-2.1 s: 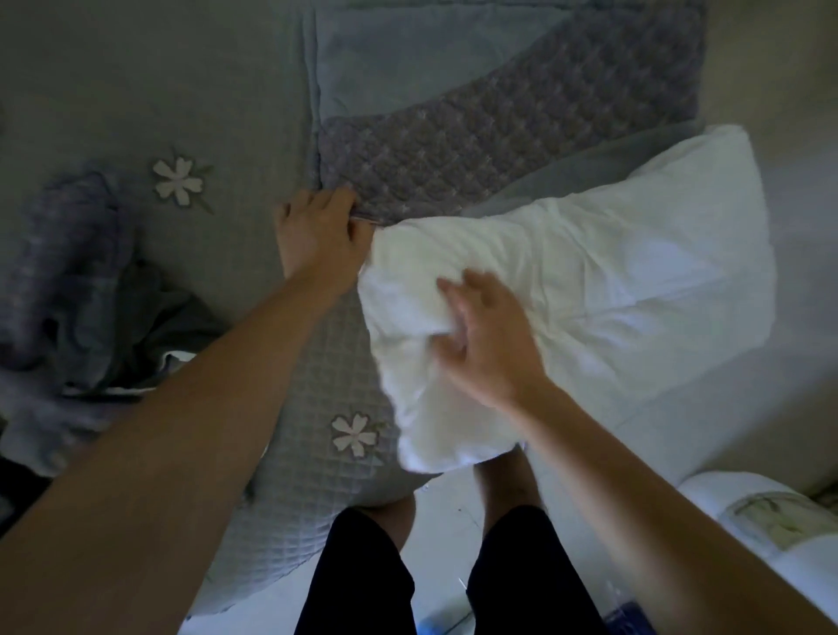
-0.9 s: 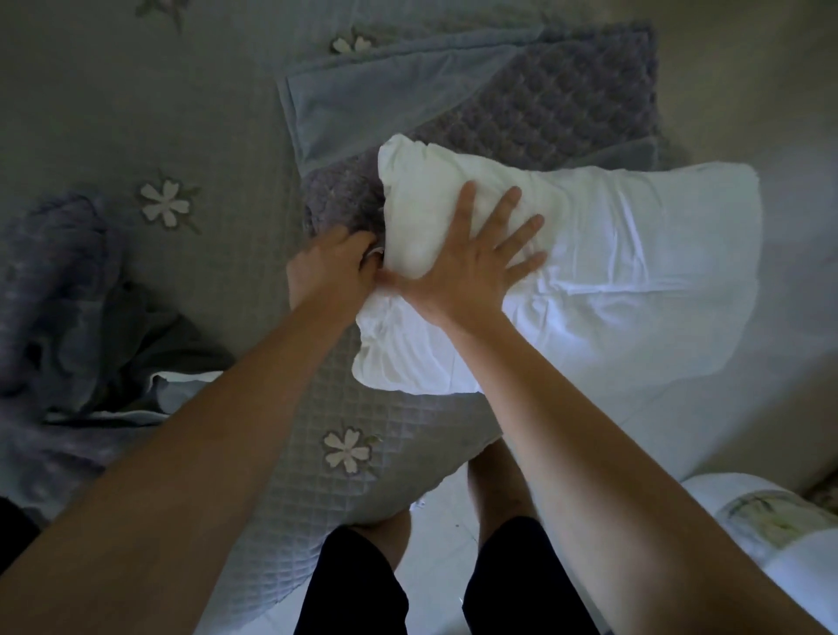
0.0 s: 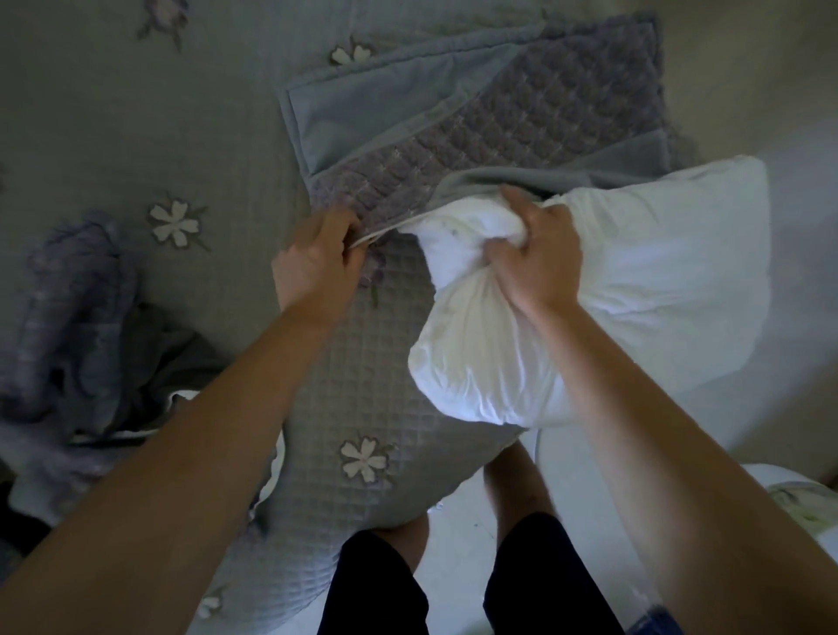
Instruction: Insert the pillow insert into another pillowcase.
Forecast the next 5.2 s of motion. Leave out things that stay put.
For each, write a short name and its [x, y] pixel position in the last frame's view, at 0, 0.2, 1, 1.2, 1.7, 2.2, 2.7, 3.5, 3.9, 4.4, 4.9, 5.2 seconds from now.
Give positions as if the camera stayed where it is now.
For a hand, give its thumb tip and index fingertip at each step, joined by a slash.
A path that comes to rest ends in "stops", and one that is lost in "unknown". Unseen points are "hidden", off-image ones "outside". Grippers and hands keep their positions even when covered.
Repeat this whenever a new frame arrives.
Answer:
white pillow insert: [596, 288] [603, 284] [565, 293] [582, 291] [558, 290] [586, 250] [572, 260] [547, 291] [549, 292] [587, 225] [518, 219] [496, 206]
purple and grey quilted pillowcase: [478, 131] [473, 118] [474, 127] [469, 133] [467, 124] [460, 104] [455, 115] [473, 104] [488, 101] [420, 91] [409, 86] [384, 86]
left hand: [359, 238]/[347, 234] [371, 243]/[360, 237] [350, 268]/[349, 252] [333, 275]/[342, 251] [354, 257]/[350, 232] [360, 238]/[349, 238] [344, 234]/[335, 223] [411, 215]/[419, 164] [500, 159]/[510, 127] [428, 211]/[439, 164] [405, 206]/[423, 187] [395, 218]/[406, 188]
right hand: [493, 236]/[507, 184] [517, 215]/[521, 173] [408, 298]/[402, 232] [470, 220]/[510, 180] [440, 389]/[436, 311] [479, 216]/[495, 142] [444, 247]/[435, 209] [536, 207]/[591, 187] [531, 205]/[561, 210] [482, 176]/[522, 130] [594, 194]/[608, 240] [542, 186]/[572, 227]

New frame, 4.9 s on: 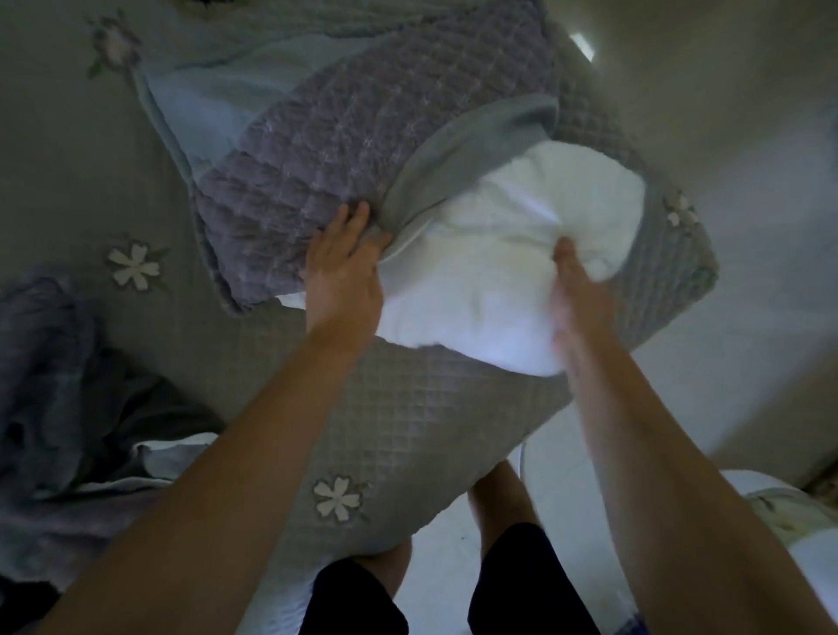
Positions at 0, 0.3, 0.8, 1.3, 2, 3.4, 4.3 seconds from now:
white pillow insert: [484, 255] [461, 243] [478, 216] [420, 219] [404, 199] [394, 273] [390, 287]
purple and grey quilted pillowcase: [360, 137] [336, 137] [330, 136] [291, 89] [195, 143] [182, 189] [213, 183]
left hand: [362, 256]/[381, 234] [354, 267]/[365, 235] [207, 228]/[228, 251] [231, 218]/[216, 205] [218, 262]/[218, 277] [163, 301]/[167, 249] [324, 156]/[320, 141]
right hand: [556, 237]/[575, 274] [504, 228]/[540, 261] [421, 280]/[397, 213] [320, 288]/[310, 169] [254, 129]/[223, 38] [274, 326]/[261, 283] [424, 212]/[515, 240]

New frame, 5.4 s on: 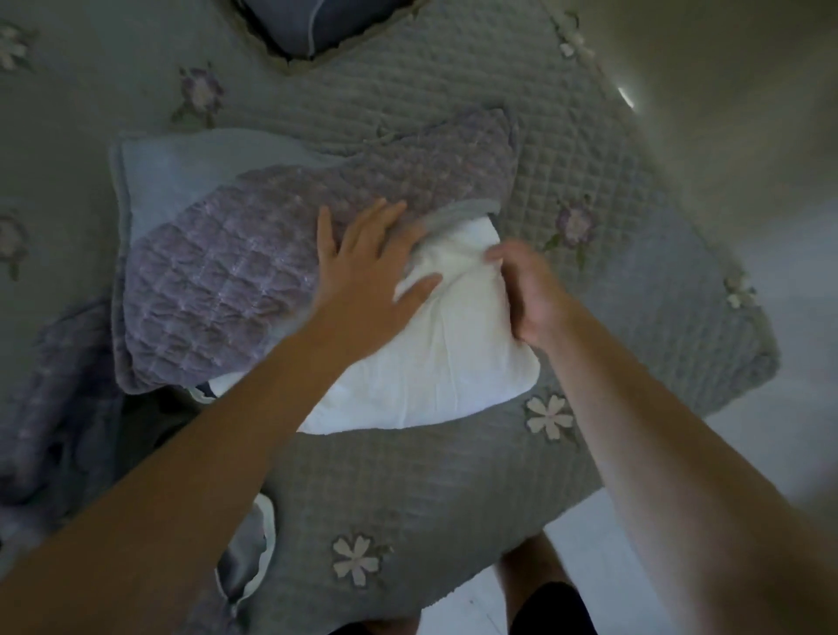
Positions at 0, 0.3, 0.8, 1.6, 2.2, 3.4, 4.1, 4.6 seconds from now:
white pillow insert: [439, 340] [413, 309] [424, 305] [427, 329] [390, 339] [420, 331] [611, 323] [553, 266]
purple and grey quilted pillowcase: [288, 236] [290, 228] [292, 229] [295, 232] [302, 210] [322, 187] [454, 463] [503, 486]
left hand: [436, 276]/[421, 235] [385, 328]/[394, 261] [396, 371]/[406, 290] [419, 297]/[434, 242] [439, 292]/[437, 229] [363, 244]/[381, 199] [528, 193]/[527, 215] [449, 376]/[456, 324]

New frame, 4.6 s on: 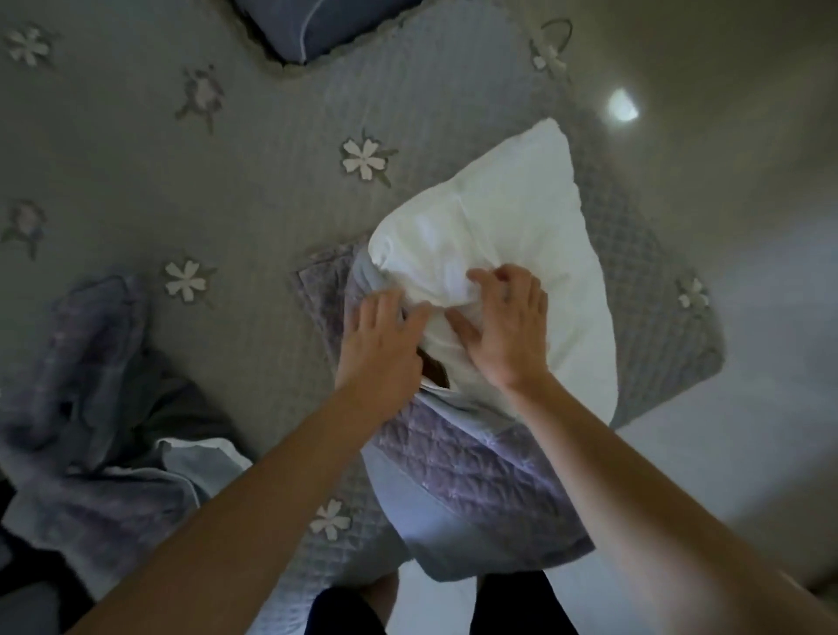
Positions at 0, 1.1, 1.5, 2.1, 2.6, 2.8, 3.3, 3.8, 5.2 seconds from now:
white pillow insert: [504, 262] [502, 274] [514, 296] [505, 315] [522, 340] [523, 341] [499, 297] [484, 309] [548, 376]
purple and grey quilted pillowcase: [445, 452] [436, 454] [440, 451] [445, 456] [447, 455] [441, 454] [447, 453] [448, 463] [443, 384]
left hand: [405, 355]/[414, 310] [385, 330]/[377, 324] [361, 248]/[365, 261] [400, 281]/[397, 278] [384, 268]/[373, 282] [419, 237]/[415, 237] [382, 259]/[377, 246] [371, 250]/[360, 267] [358, 266]/[316, 257]
right hand: [454, 312]/[477, 276] [478, 337]/[492, 248] [479, 391]/[446, 324] [457, 309]/[467, 189] [473, 318]/[503, 309] [436, 327]/[455, 317] [525, 211]/[600, 136] [484, 305]/[491, 259] [546, 241]/[545, 252]

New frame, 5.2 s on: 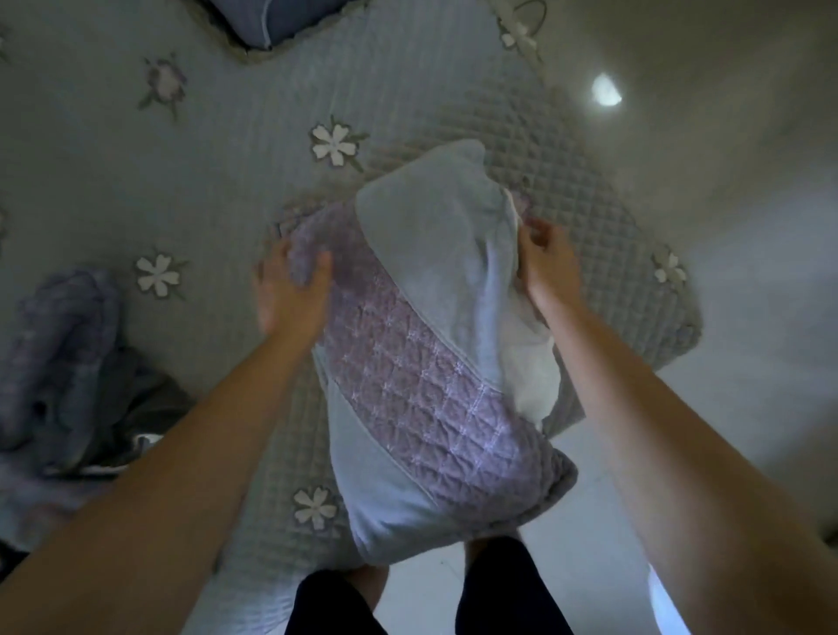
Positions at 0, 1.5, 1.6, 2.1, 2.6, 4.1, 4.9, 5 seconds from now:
white pillow insert: [524, 354] [319, 287] [322, 279] [323, 290] [303, 288] [308, 339] [304, 395] [299, 389]
purple and grey quilted pillowcase: [419, 367] [232, 238] [221, 229] [253, 215] [188, 280] [228, 310] [236, 322] [230, 316]
left hand: [328, 250]/[286, 243] [192, 329]/[197, 360] [148, 313]/[151, 365] [155, 344]/[119, 289] [165, 416]/[107, 376] [152, 384]/[111, 367] [36, 309]/[37, 271] [72, 339]/[62, 274]
right hand: [516, 218]/[517, 230] [294, 300]/[306, 280] [286, 311]/[313, 299] [401, 314]/[395, 277] [384, 260]/[370, 251] [338, 432]/[359, 399] [416, 323]/[411, 273] [431, 277]/[424, 232]

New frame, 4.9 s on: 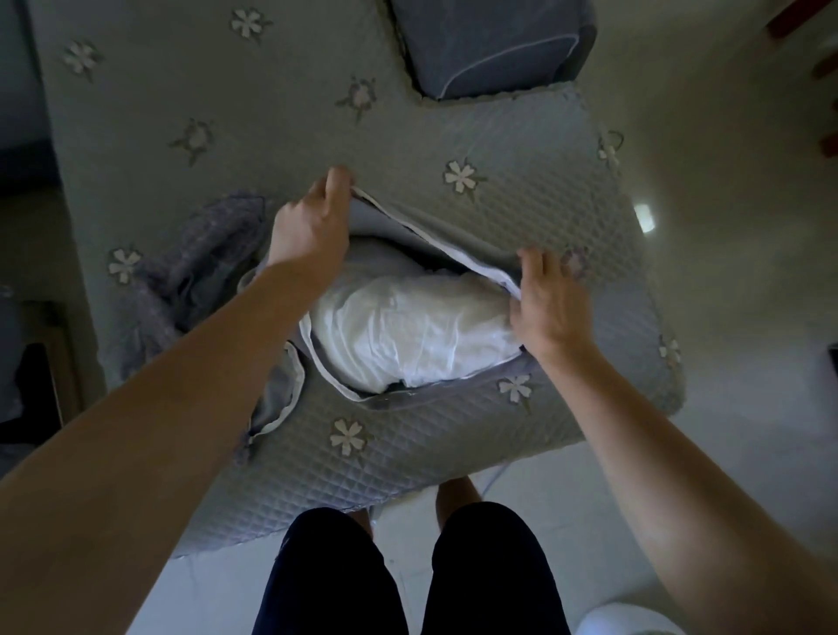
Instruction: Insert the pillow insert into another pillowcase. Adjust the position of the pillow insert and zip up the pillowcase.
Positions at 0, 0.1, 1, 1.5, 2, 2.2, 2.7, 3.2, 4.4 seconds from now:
white pillow insert: [412, 327] [410, 322] [421, 356] hidden hidden hidden hidden hidden hidden
purple and grey quilted pillowcase: [419, 255] [417, 251] [431, 265] [435, 282] [423, 275] [421, 274] [425, 277] [447, 292] [436, 290]
left hand: [330, 203]/[336, 184] [328, 228]/[341, 190] [332, 322]/[342, 311] [408, 249]/[415, 244] [343, 162]/[331, 152] [359, 164]/[347, 155] [385, 167]/[379, 143] [439, 225]/[438, 227] [380, 210]/[343, 195]
right hand: [516, 300]/[527, 267] [543, 272]/[548, 244] [479, 350]/[483, 340] [456, 306]/[453, 299] [406, 174]/[407, 179] [415, 176]/[415, 181] [400, 209]/[404, 206] [466, 237]/[475, 242] [458, 244]/[482, 241]

